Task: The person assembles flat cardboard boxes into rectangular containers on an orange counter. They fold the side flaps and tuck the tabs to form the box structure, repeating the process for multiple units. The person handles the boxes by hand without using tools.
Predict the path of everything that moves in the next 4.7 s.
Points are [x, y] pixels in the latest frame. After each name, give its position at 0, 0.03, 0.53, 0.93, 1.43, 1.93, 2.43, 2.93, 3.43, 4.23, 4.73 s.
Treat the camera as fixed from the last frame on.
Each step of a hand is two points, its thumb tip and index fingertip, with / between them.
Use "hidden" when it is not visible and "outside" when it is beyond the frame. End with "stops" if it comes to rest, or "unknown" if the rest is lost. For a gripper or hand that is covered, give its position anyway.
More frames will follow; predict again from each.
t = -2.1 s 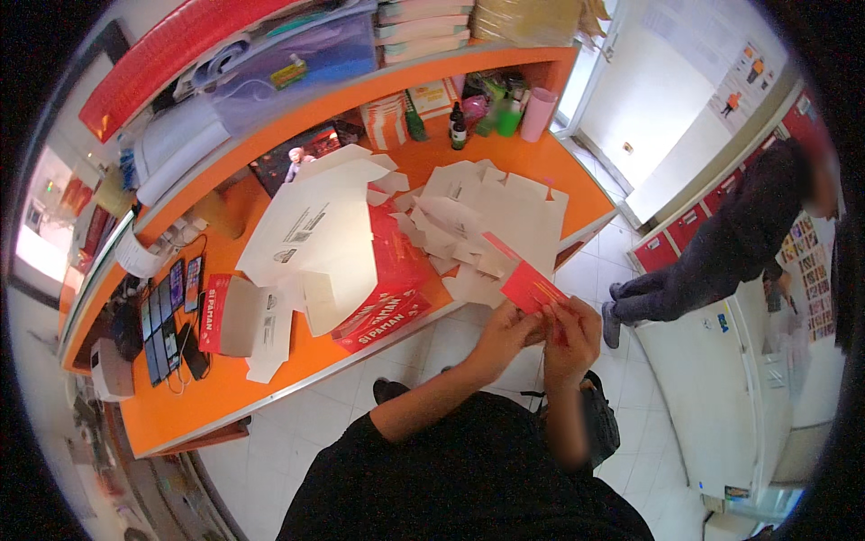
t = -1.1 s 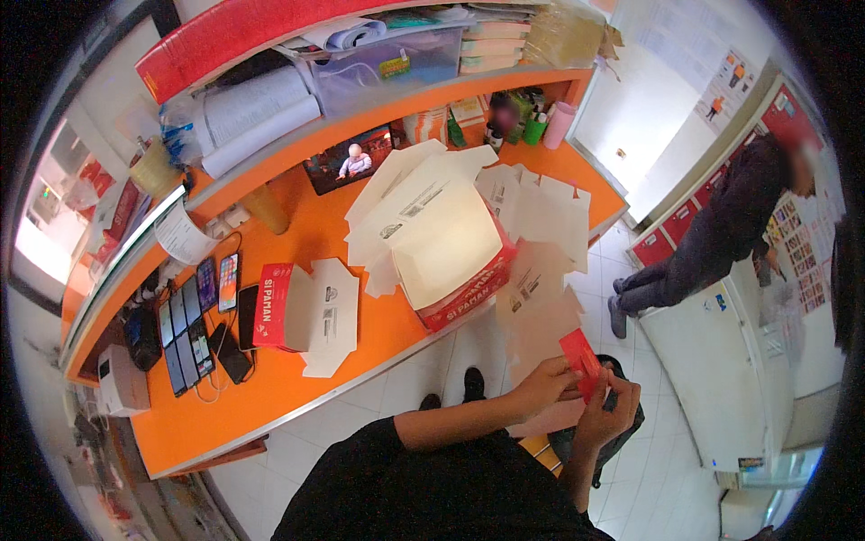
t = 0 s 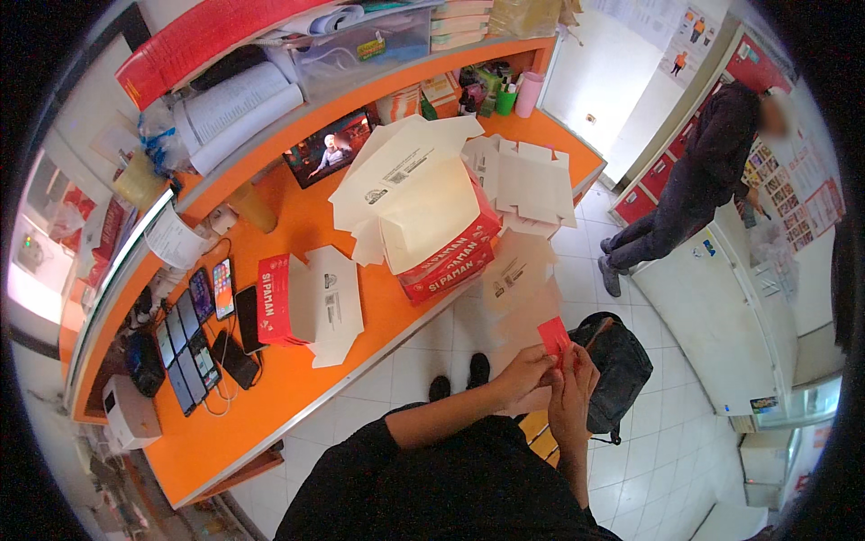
red and white cardboard box: [530, 318] [531, 318] [536, 322] [522, 376] [494, 389] [503, 384] [516, 357] [504, 369] [498, 374] [496, 377] [489, 386]
left hand: [556, 359]/[564, 358] [556, 358]/[565, 357] [552, 354]/[558, 355] [506, 384]/[507, 385] [492, 385]/[490, 388] [496, 387]/[494, 387] [480, 360]/[478, 321] [484, 387]/[487, 375] [485, 384]/[489, 386] [479, 361]/[479, 367] [489, 375]/[487, 379]
right hand: [554, 372]/[566, 347] [555, 372]/[566, 347] [567, 360]/[568, 340] [540, 361]/[537, 353] [504, 372]/[506, 368] [510, 365]/[513, 366] [570, 349]/[560, 339] [544, 331]/[543, 322] [539, 337]/[539, 340] [544, 335]/[540, 326] [503, 361]/[505, 352]

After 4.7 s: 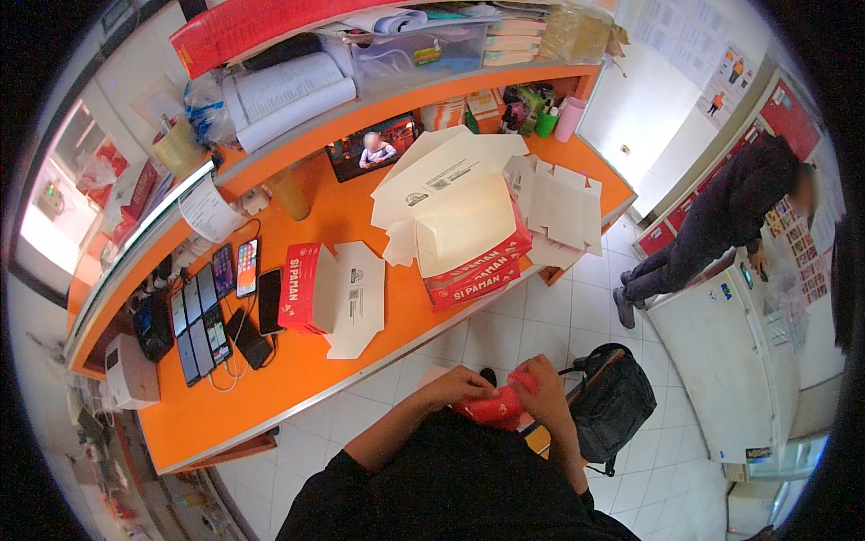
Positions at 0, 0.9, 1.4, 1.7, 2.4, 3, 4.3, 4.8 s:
red and white cardboard box: [495, 404] [526, 348] [538, 352] [528, 345] [519, 351] [393, 352] [325, 332] [330, 344]
stack of nested red boxes: [324, 291] [324, 291] [324, 291] [324, 291] [324, 291] [324, 291] [292, 331] [289, 339]
left hand: [497, 394]/[493, 397] [514, 328]/[522, 326] [540, 319]/[549, 313] [553, 335]/[559, 327] [542, 378]/[546, 374] [268, 336]/[253, 323] [294, 358]/[278, 350] [293, 319]/[287, 303]
right hand: [512, 382]/[515, 373] [523, 394]/[535, 364] [540, 394]/[554, 366] [558, 371]/[571, 352] [546, 384]/[557, 370] [407, 392]/[401, 372] [334, 383]/[315, 335] [335, 307]/[311, 294]

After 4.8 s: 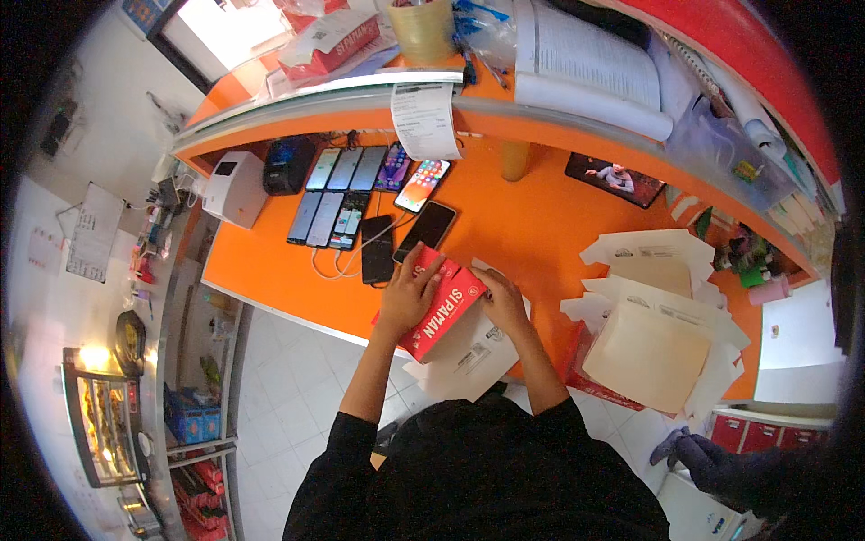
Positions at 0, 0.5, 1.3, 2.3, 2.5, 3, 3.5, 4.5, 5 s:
stack of nested red boxes: [419, 287] [424, 290] [424, 285] [455, 286] [456, 287] [456, 289] [450, 293] [448, 292] [447, 287]
left hand: [438, 277]/[443, 257] [439, 276]/[443, 255] [446, 280]/[453, 258] [435, 343]/[403, 303] [428, 345]/[396, 304] [422, 336]/[417, 310] [414, 333]/[408, 306] [415, 340]/[392, 303] [411, 335]/[389, 301]
right hand: [481, 290]/[470, 263] [483, 288]/[463, 267] [480, 283]/[478, 267] [505, 326]/[513, 297] [501, 327]/[509, 292] [505, 315]/[501, 292] [502, 322]/[499, 296] [493, 322]/[498, 279] [494, 311]/[497, 281]

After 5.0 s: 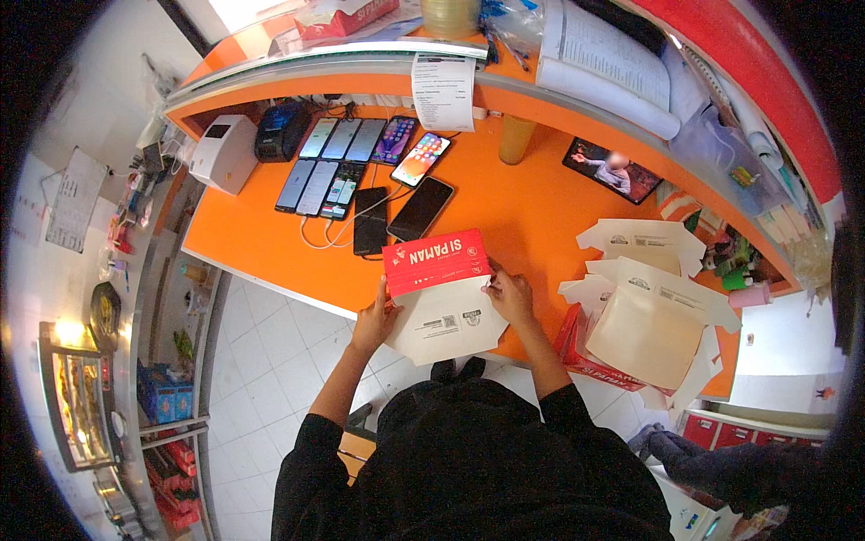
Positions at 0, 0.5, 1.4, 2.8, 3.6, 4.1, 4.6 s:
red and white cardboard box: [442, 300] [500, 291] [505, 279] [497, 276] [499, 285] [496, 271] [493, 269]
stack of nested red boxes: [437, 264] [478, 273] [479, 272] [444, 277] [445, 289] [450, 281] [454, 271]
left hand: [397, 311]/[378, 275] [437, 319]/[435, 272] [455, 324]/[469, 286] [409, 325]/[441, 260] [405, 333]/[441, 273] [414, 317]/[447, 260] [442, 274]/[460, 238]
right hand: [483, 291]/[488, 260] [513, 290]/[509, 281] [506, 295]/[486, 287] [466, 293]/[467, 279] [477, 299]/[471, 277] [549, 251]/[507, 227] [543, 231]/[496, 221]

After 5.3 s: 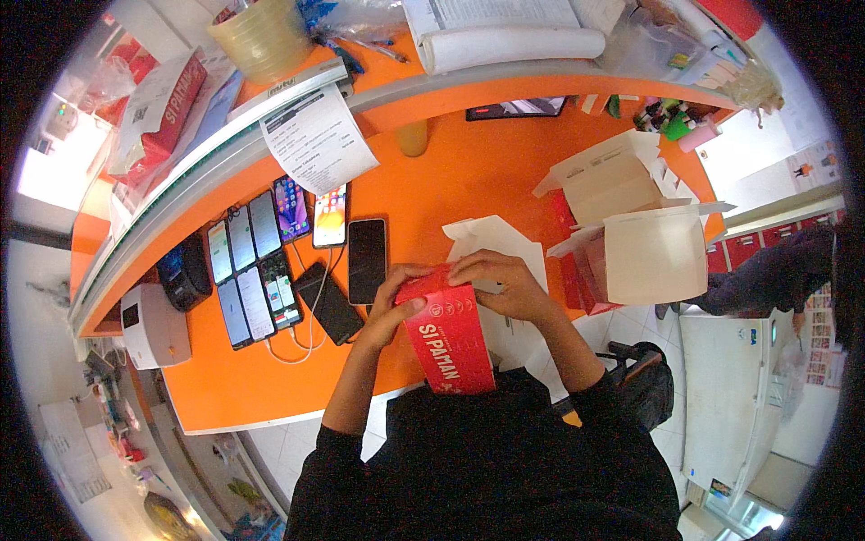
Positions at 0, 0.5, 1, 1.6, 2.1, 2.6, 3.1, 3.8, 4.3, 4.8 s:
red and white cardboard box: [484, 308] [484, 307] [482, 308] [491, 294] [486, 256] [487, 263] [476, 252] [472, 248] [480, 262] [453, 281]
stack of nested red boxes: [450, 329] [451, 328] [451, 329] [458, 288] [449, 253] [450, 260] [440, 253] [436, 250] [446, 255] [408, 271]
red and white cardboard box: [649, 254] [649, 254] [649, 254] [649, 254] [649, 254] [649, 254] [649, 254] [649, 254] [649, 254] [666, 245]
left hand: [424, 305]/[426, 275] [433, 306]/[432, 274] [432, 305]/[430, 275] [441, 292]/[421, 259] [443, 287]/[435, 267] [441, 294]/[437, 272] [437, 287]/[420, 262] [436, 287]/[417, 263] [472, 259]/[437, 213] [435, 298]/[433, 251]
right hand: [467, 293]/[456, 284] [463, 290]/[461, 283] [463, 288]/[458, 280] [468, 236]/[469, 221] [464, 309]/[461, 298] [468, 316]/[463, 305] [464, 308]/[460, 296] [462, 304]/[456, 293] [531, 284]/[523, 257] [650, 272]/[644, 265]

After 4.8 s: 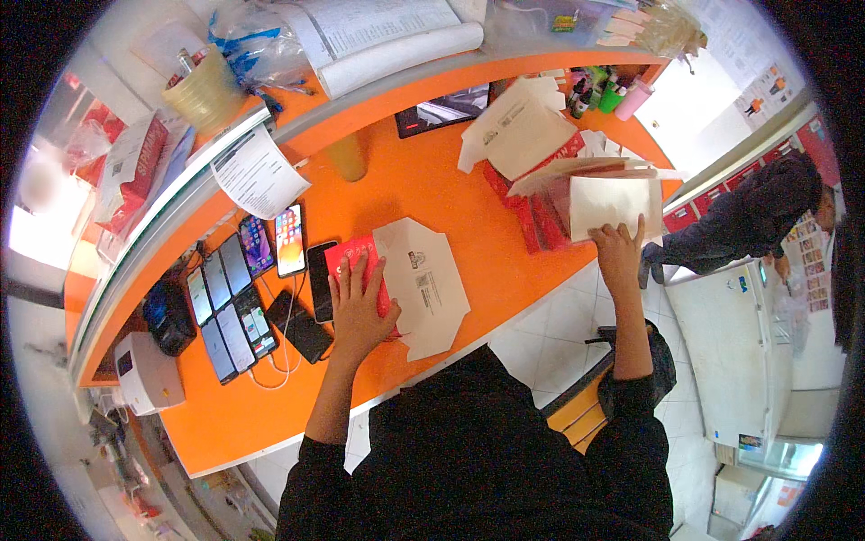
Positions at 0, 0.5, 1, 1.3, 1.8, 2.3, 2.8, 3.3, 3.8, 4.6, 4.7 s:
stack of nested red boxes: [362, 281] [358, 297] [357, 301] [360, 302] [362, 307] [363, 312] [360, 312] [361, 312] [394, 279] stops
red and white cardboard box: [611, 206] [632, 187] [415, 296] [413, 302] [412, 309] [411, 314] [406, 311] [403, 309] [419, 302] stops
left hand: [392, 303]/[381, 259] [386, 304]/[369, 267] [377, 296]/[363, 265] [369, 266]/[360, 246] [368, 267]/[362, 255] [369, 270]/[363, 258] [368, 270]/[361, 258] [367, 270]/[360, 258] [378, 295]/[341, 279] [395, 337]/[353, 312] [395, 341]/[363, 312]
right hand: [602, 236]/[594, 232] [579, 229]/[578, 221] [409, 272]/[402, 269] [395, 258]/[383, 241] [404, 270]/[384, 259] [409, 270]/[397, 265] [397, 230]/[386, 250] [380, 221]/[369, 249] [434, 226]/[416, 235] [455, 274]/[447, 233] [459, 278]/[445, 240]

